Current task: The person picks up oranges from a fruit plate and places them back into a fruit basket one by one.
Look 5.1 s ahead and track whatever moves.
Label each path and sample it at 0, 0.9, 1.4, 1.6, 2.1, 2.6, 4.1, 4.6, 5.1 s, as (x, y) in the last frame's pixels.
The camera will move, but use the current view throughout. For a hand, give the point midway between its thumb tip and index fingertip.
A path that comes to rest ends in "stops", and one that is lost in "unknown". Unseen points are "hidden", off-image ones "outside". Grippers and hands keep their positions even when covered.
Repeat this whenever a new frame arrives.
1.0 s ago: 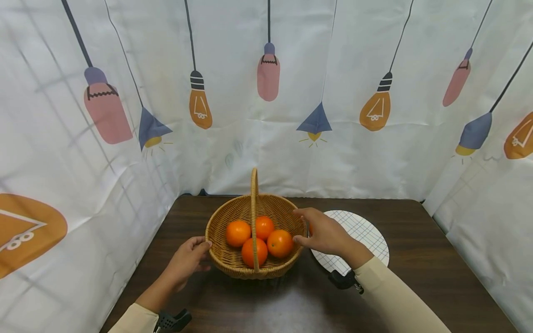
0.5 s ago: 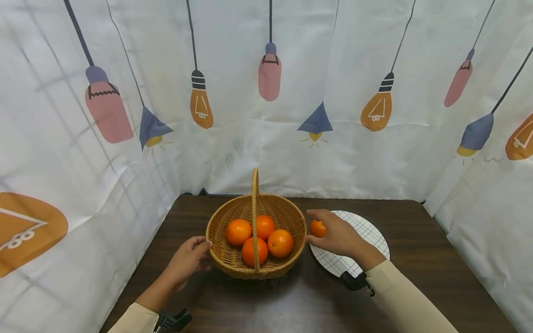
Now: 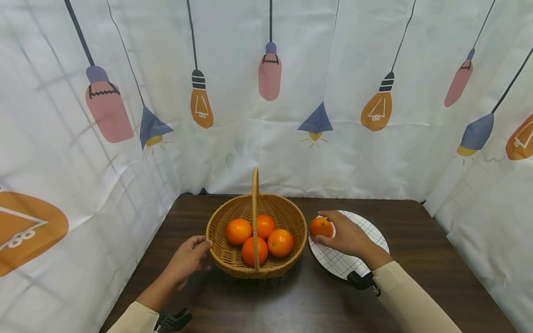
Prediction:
orange: (321, 228) (321, 229) (321, 229) (320, 229) (321, 228) (323, 228) (308, 206) (295, 208) (282, 219)
right hand: (310, 228) (317, 228) (316, 230) (316, 231) (317, 231) (318, 229) (301, 208) (290, 208) (285, 210)

